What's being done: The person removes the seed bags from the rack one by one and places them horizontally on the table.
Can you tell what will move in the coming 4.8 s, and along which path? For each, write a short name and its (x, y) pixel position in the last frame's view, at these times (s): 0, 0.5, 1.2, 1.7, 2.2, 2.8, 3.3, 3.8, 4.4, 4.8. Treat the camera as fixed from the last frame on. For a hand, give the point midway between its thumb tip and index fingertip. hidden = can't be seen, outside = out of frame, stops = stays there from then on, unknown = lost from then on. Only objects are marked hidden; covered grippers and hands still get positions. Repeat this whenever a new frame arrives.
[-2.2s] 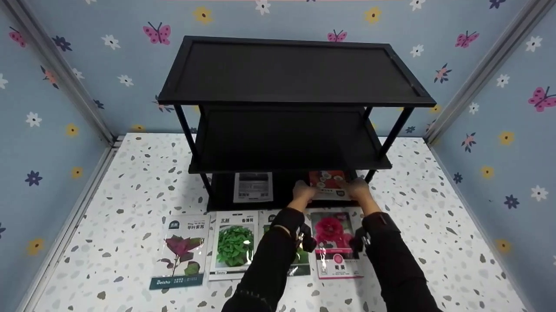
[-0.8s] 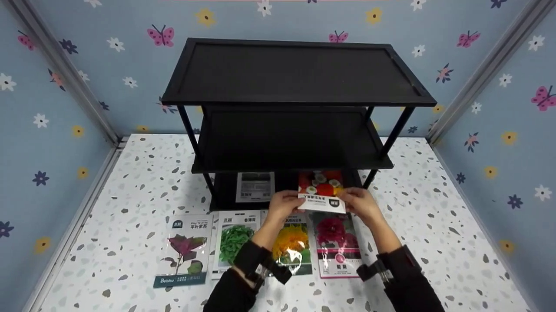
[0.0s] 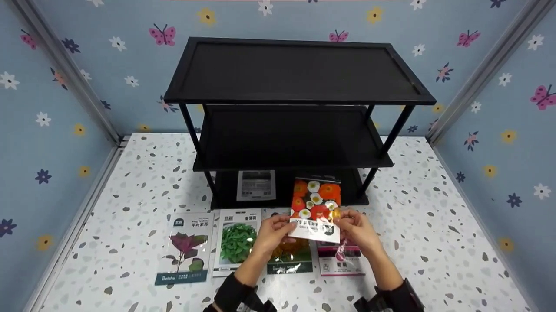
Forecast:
orange and white poppy seed bag: (315, 209) (316, 204) (317, 210) (316, 226) (315, 229) (321, 206) (318, 207) (319, 217) (318, 218) (316, 209)
left hand: (288, 216) (302, 218) (297, 220) (290, 232) (288, 231) (299, 217) (300, 217) (296, 221) (297, 218) (303, 218)
right hand: (329, 215) (327, 214) (333, 211) (344, 209) (339, 214) (344, 208) (340, 210) (343, 211) (344, 216) (339, 215)

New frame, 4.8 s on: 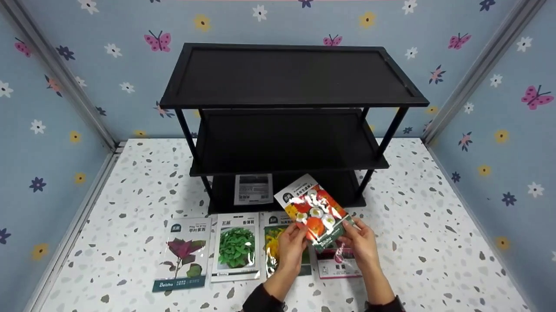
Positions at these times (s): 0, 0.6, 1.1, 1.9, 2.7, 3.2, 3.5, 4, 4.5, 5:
orange and white poppy seed bag: (314, 211) (317, 221) (323, 229) (359, 239) (377, 241) stops
left hand: (301, 221) (299, 227) (302, 231) (274, 223) (245, 194) (237, 190) (237, 188) (234, 187) (232, 181) (234, 182)
right hand: (337, 217) (333, 219) (335, 221) (369, 229) (389, 232) (393, 232) (394, 231) (392, 229) (354, 202) (308, 185)

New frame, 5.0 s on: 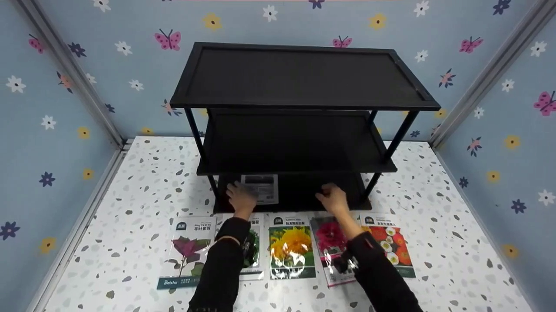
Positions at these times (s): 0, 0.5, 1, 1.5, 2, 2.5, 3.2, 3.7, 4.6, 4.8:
white seed bag with multicolored flowers: (260, 187) (261, 187) (262, 188) (268, 187) (278, 188) (288, 193) (301, 209) (304, 214) (321, 221) (321, 222)
left hand: (240, 182) (236, 182) (240, 186) (247, 186) (260, 189) (266, 197) (277, 218) (282, 222) (298, 237) (299, 238)
right hand: (314, 187) (290, 186) (281, 189) (281, 190) (289, 189) (301, 201) (314, 231) (318, 228) stops

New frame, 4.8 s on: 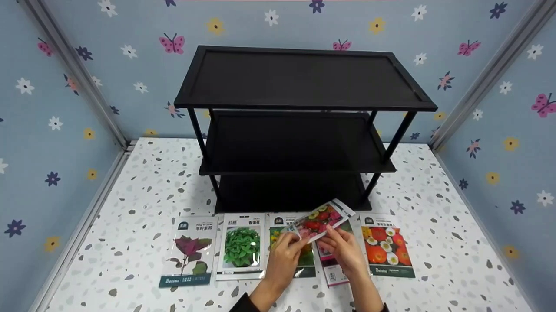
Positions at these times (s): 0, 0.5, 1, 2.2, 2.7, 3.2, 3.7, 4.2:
white seed bag with multicolored flowers: (321, 221) (318, 221) (320, 219) (314, 224) (313, 235) (312, 239) (310, 237) (304, 230)
left hand: (299, 237) (299, 237) (293, 226) (279, 222) (277, 227) (275, 226) (269, 221) (278, 224)
right hand: (319, 223) (320, 227) (325, 228) (324, 231) (339, 229) (335, 233) (331, 233) (328, 231)

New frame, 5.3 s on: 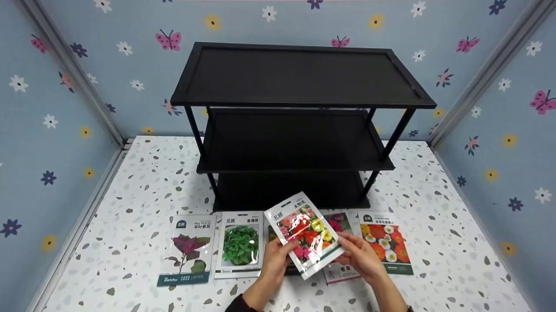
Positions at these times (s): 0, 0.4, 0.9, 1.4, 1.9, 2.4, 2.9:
white seed bag with multicolored flowers: (305, 234) (313, 246) (317, 248) (340, 248) (377, 247) (408, 243) (426, 241)
left hand: (291, 234) (295, 243) (299, 245) (282, 231) (261, 224) (245, 220) (239, 220)
right hand: (330, 231) (329, 233) (326, 237) (349, 235) (389, 235) (425, 233) (443, 231)

